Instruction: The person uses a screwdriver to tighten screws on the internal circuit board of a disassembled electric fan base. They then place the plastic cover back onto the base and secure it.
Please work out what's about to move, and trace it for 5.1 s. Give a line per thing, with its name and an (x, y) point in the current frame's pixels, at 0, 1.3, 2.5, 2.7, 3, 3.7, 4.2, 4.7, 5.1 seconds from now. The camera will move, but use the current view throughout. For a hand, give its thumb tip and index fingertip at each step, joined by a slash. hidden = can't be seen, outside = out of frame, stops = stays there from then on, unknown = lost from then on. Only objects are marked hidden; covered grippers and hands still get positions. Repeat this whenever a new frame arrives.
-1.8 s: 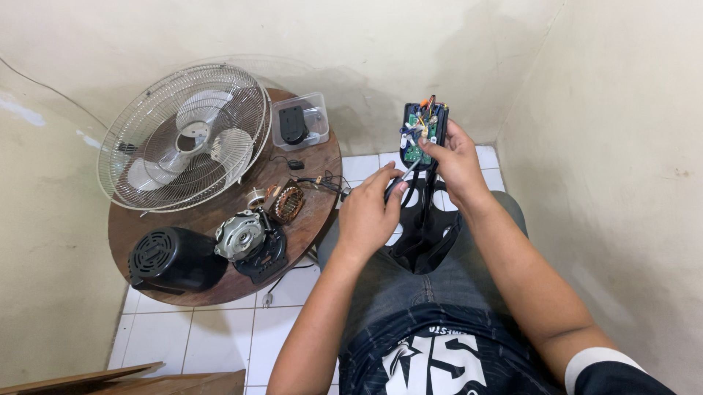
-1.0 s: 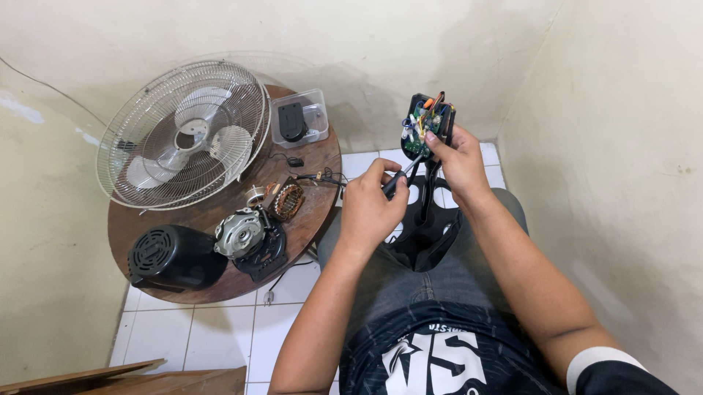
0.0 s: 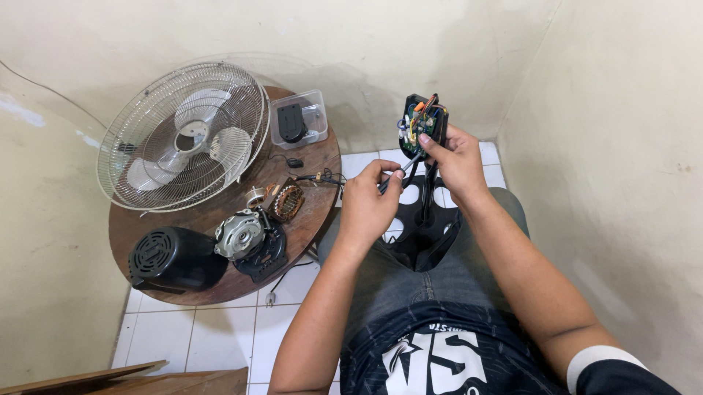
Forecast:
black-handled screwdriver: (398, 173) (395, 179) (396, 162) stops
black control housing with circuit board: (423, 127) (405, 131) (426, 124) stops
left hand: (399, 170)/(398, 166) (398, 180)/(394, 175) (386, 171)/(374, 155) (385, 167)/(375, 157) (385, 167)/(379, 158) (384, 165)/(379, 157) (382, 163)/(379, 162) (381, 162)/(381, 157) (382, 165)/(369, 134)
right hand: (420, 136)/(417, 134) (405, 143)/(401, 126) (434, 125)/(421, 122) stops

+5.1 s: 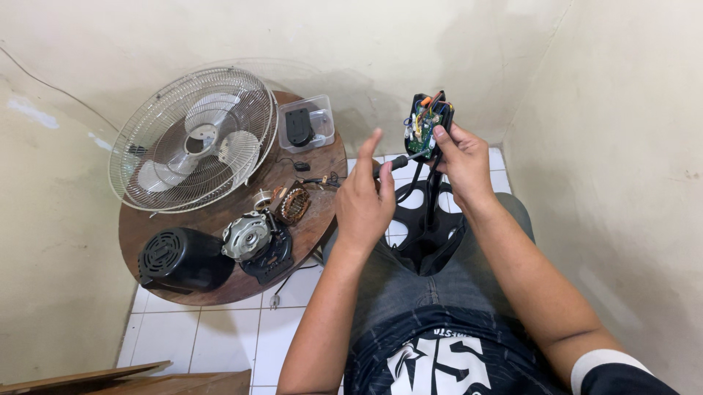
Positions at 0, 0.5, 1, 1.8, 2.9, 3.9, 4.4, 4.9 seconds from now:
black-handled screwdriver: (400, 162) (404, 165) (413, 173) (413, 171) (414, 175) (387, 165) (395, 171) (391, 172)
black control housing with circuit board: (427, 126) (431, 125) (431, 127) (430, 127) (426, 131) (434, 136) (420, 152) (420, 152)
left hand: (388, 166)/(375, 135) (395, 169)/(389, 143) (415, 185)/(408, 174) (409, 169)/(397, 176) (418, 177)/(409, 176) (390, 169)/(384, 158) (397, 176)/(394, 166) (392, 175)/(391, 165)
right hand: (437, 126)/(426, 120) (440, 125)/(431, 114) (437, 128)/(432, 113) (436, 128)/(432, 112) (432, 133)/(426, 118) (450, 127)/(436, 126) (440, 136)/(420, 135) (413, 163)/(417, 142)

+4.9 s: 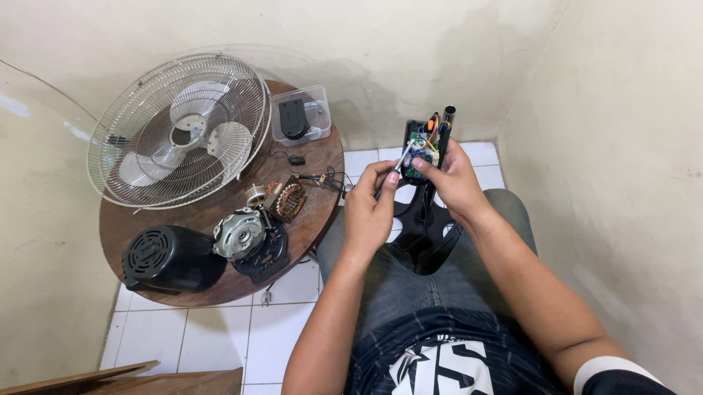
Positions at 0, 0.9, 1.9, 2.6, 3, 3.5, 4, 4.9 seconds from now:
black control housing with circuit board: (423, 150) (439, 137) (435, 140) (438, 140) (442, 138) (440, 139) (439, 140) (434, 143)
left hand: (395, 175)/(393, 164) (395, 182)/(391, 170) (395, 184)/(389, 174) (402, 175)/(389, 167) (397, 170)/(388, 163) (396, 170)/(393, 147) (401, 171)/(400, 151) (385, 177)/(379, 177)
right hand: (415, 161)/(420, 139) (427, 148)/(441, 121) (432, 153)/(444, 122) (428, 148)/(440, 125) (430, 144)/(446, 118) (428, 145)/(442, 122) (429, 146)/(441, 124) (425, 151)/(437, 124)

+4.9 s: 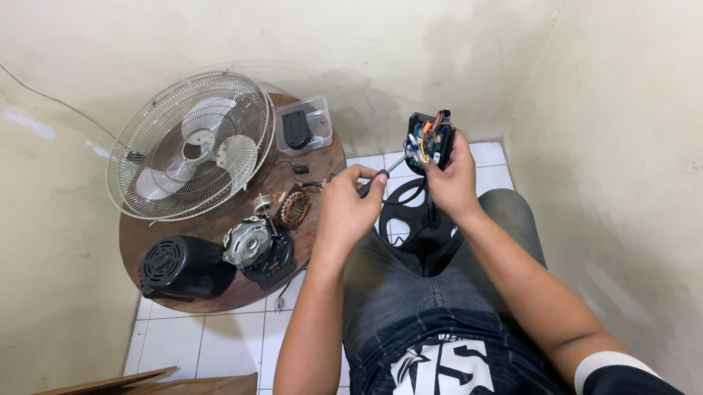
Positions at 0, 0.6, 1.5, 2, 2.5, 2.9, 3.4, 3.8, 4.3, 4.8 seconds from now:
left hand: (380, 179)/(375, 180) (383, 174)/(375, 187) (390, 177)/(374, 193) (392, 181)/(377, 189) (394, 183)/(380, 185) (386, 178)/(373, 190) (392, 175)/(381, 167) (388, 176)/(380, 184) (398, 180)/(379, 188) (397, 180)/(386, 173)

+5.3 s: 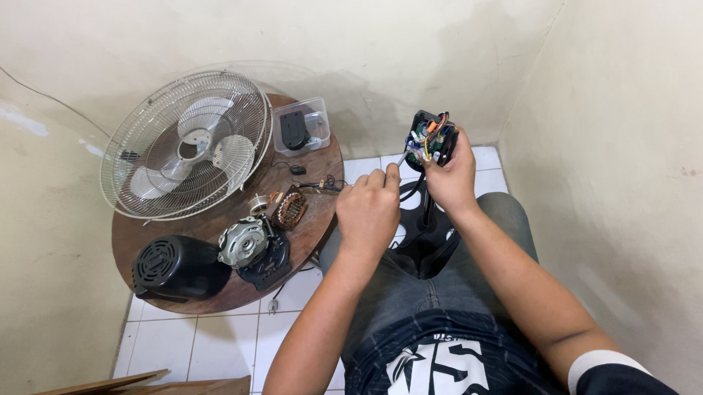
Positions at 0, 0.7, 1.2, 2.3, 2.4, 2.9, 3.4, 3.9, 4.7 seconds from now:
left hand: (386, 188)/(391, 166) (385, 182)/(397, 158) (396, 177)/(386, 163) (387, 176)/(372, 192) (390, 176)/(375, 184) (386, 174)/(376, 181) (381, 170)/(372, 182) (388, 174)/(376, 161) (386, 180)/(378, 174)

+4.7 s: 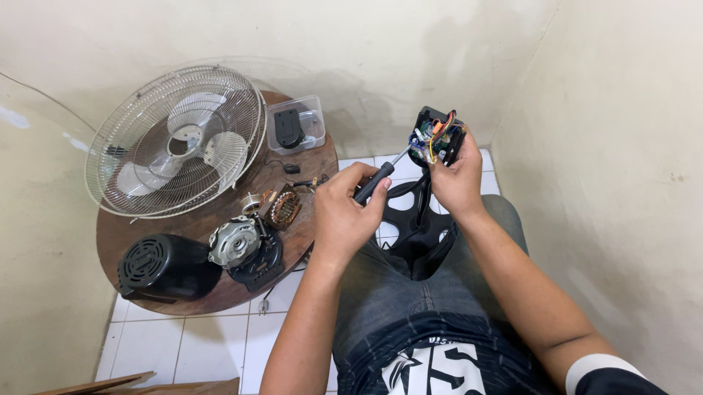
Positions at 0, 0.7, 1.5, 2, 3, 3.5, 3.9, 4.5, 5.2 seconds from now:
left hand: (386, 180)/(378, 174) (386, 174)/(376, 179) (384, 169)/(378, 172) (386, 165)/(386, 175) (383, 176)/(376, 165) (393, 181)/(385, 172) (384, 173)/(382, 188) (382, 173)/(373, 178) (398, 183)/(380, 188)

